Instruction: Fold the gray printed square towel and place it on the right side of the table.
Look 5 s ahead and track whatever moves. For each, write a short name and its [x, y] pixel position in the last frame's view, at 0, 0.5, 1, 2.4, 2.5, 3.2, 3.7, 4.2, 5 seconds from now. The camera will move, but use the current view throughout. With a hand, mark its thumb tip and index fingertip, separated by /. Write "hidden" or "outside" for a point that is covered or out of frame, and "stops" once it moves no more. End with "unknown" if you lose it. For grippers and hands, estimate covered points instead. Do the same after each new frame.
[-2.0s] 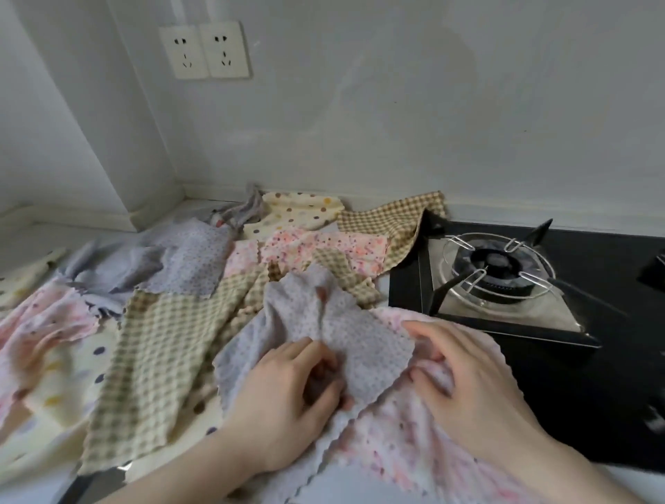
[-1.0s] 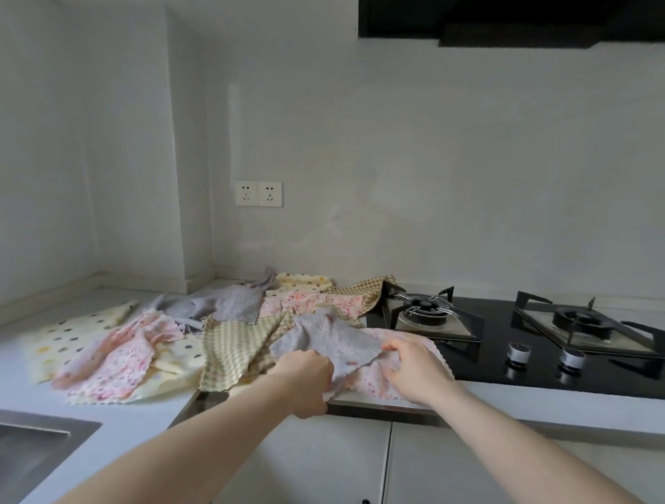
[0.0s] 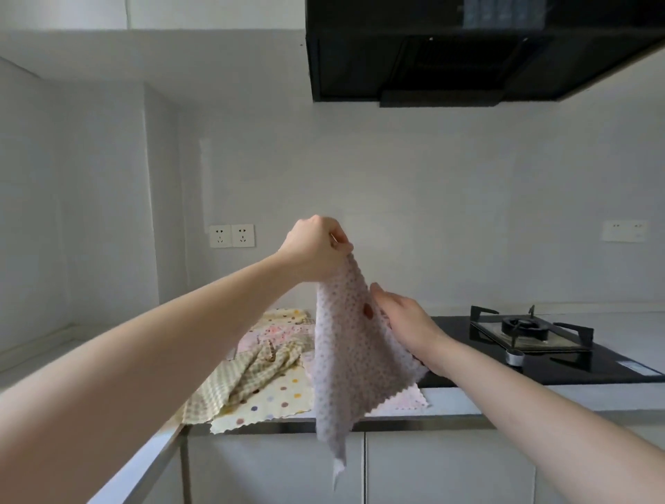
gray printed square towel: [353, 353] [361, 359] [365, 380] [366, 392] [366, 392] [369, 388] [364, 385] [346, 398] [342, 389]
left hand: [342, 241]/[345, 245] [359, 289]/[346, 280] [327, 310]/[322, 321] [317, 413]/[318, 416] [319, 404]/[319, 407] [324, 370]/[320, 376] [314, 364]/[323, 367] [311, 370]/[320, 369] [323, 374]/[323, 363]
right hand: [368, 281]/[358, 300] [402, 316]/[401, 327] [402, 332]/[401, 333] [408, 420]/[409, 422] [409, 413]/[410, 417] [412, 366]/[414, 369] [390, 350]/[391, 349] [329, 364]/[330, 359] [354, 365]/[354, 354]

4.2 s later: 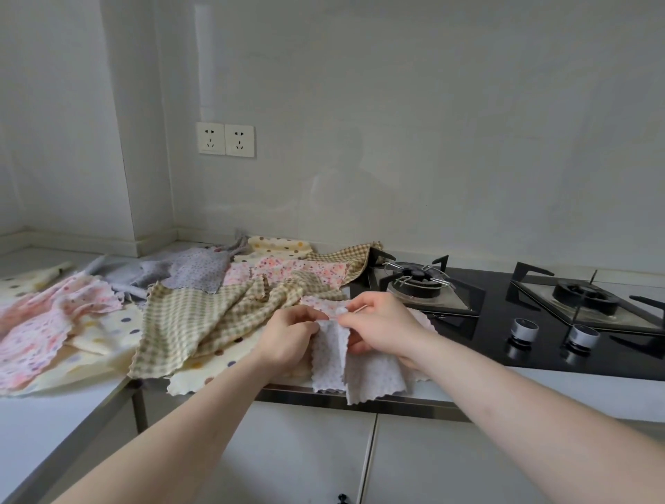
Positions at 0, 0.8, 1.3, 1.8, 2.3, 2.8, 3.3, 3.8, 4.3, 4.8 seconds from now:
gray printed square towel: [359, 369] [354, 356] [353, 339] [356, 333] [356, 342] [357, 338] [359, 309] [477, 171] outside outside
left hand: [312, 323]/[325, 324] [328, 332]/[330, 318] [322, 312]/[332, 311] [322, 331]/[332, 327] [337, 327]/[320, 335] [332, 330]/[331, 324] [333, 306]/[333, 304] [436, 170]/[434, 164] outside outside
right hand: [339, 321]/[340, 313] [373, 326]/[374, 311] [384, 320]/[377, 312] [386, 344]/[384, 336] [382, 336]/[383, 336] [381, 343]/[382, 327] [380, 329]/[378, 310] [505, 191]/[503, 182] outside outside

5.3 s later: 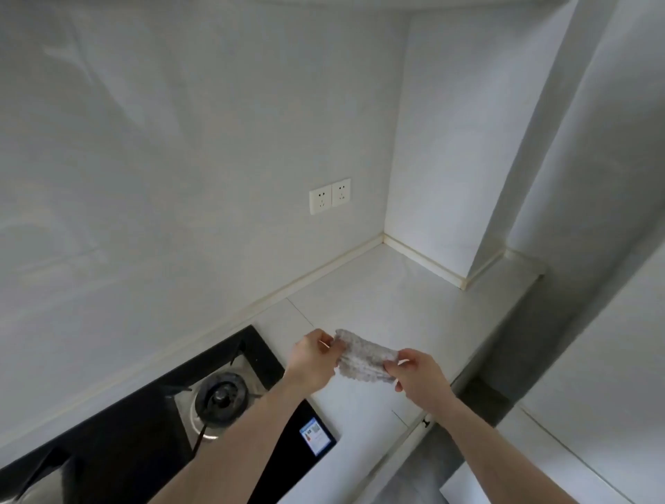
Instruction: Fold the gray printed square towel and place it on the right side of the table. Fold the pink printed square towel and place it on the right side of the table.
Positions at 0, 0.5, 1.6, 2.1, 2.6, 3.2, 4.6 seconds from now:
gray printed square towel: [365, 357] [401, 318] [396, 263] [391, 247] [393, 249] [393, 249] hidden
left hand: [343, 340]/[334, 351] [338, 348]/[336, 347] [348, 364]/[319, 325] [351, 363]/[321, 320] [349, 362]/[317, 332] [358, 417]/[338, 395] unknown
right hand: [386, 363]/[390, 372] [415, 333]/[412, 336] [402, 278]/[405, 276] [398, 259]/[396, 257] [395, 291]/[400, 282] [376, 377]/[366, 356] outside

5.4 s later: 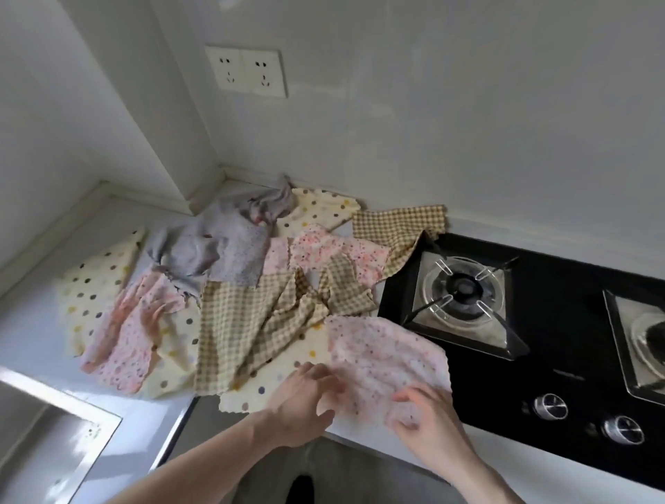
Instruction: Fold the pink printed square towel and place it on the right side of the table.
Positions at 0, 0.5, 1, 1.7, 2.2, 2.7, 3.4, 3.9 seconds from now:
pink printed square towel: [387, 364] [386, 365] [380, 354] [403, 384] [407, 431] [421, 415] [422, 369] [416, 392]
left hand: [337, 410]/[345, 390] [339, 408]/[345, 400] [334, 405]/[335, 403] [344, 429]/[350, 425] [335, 491]/[325, 487] [365, 430]/[353, 419] [370, 367]/[369, 359] [357, 421]/[357, 418]
right hand: [390, 423]/[388, 404] [381, 428]/[381, 408] [386, 433]/[386, 414] [431, 472]/[429, 470] outside [507, 485]/[510, 491] [492, 411]/[492, 417] [477, 478]/[471, 482]

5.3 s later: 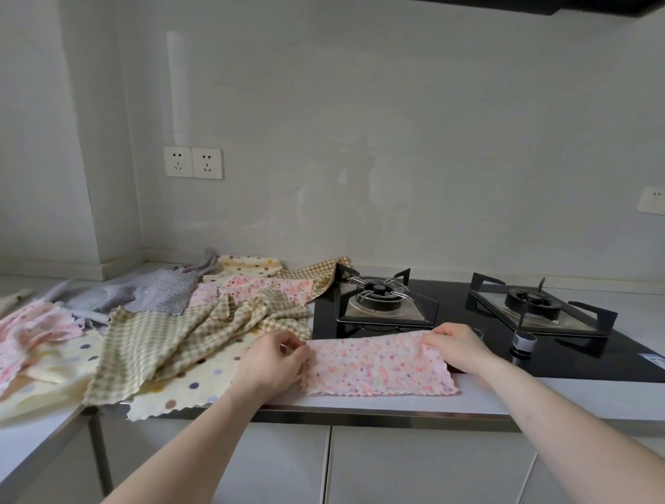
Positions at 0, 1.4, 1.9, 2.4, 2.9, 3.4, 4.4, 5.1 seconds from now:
pink printed square towel: [376, 365] [344, 365] [342, 357] [338, 363] [341, 367] [342, 373] [338, 361] [378, 323]
left hand: [307, 345]/[302, 353] [326, 363]/[306, 339] [321, 358]/[301, 324] [316, 355]/[317, 358] [317, 361]/[314, 373] [328, 364]/[316, 377] [317, 355]/[306, 360] [354, 329]/[348, 327]
right hand: [424, 339]/[426, 344] [357, 340]/[365, 328] [358, 337]/[353, 328] [366, 352]/[358, 346] [371, 367]/[373, 368] [371, 360]/[379, 374] [363, 359]/[367, 362] [402, 322]/[405, 319]

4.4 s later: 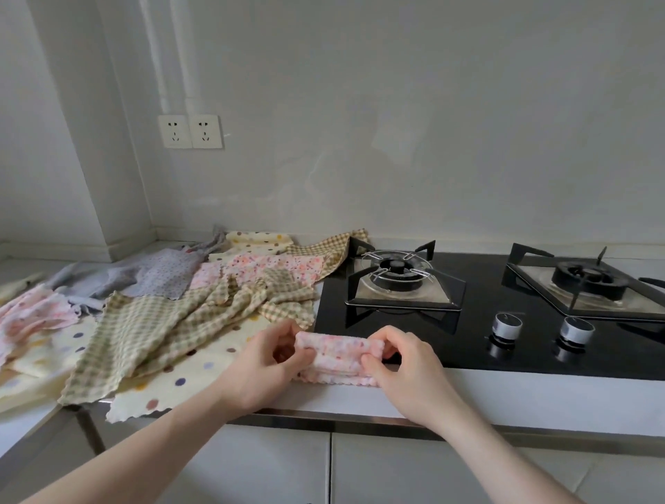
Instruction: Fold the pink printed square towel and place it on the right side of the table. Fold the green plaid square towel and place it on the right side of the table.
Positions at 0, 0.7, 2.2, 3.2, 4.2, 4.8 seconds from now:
pink printed square towel: [338, 357] [447, 120] outside outside outside outside
left hand: [313, 351]/[300, 356] [351, 325]/[343, 323] outside outside outside outside
right hand: [367, 356]/[372, 359] [413, 317]/[417, 313] outside outside outside outside

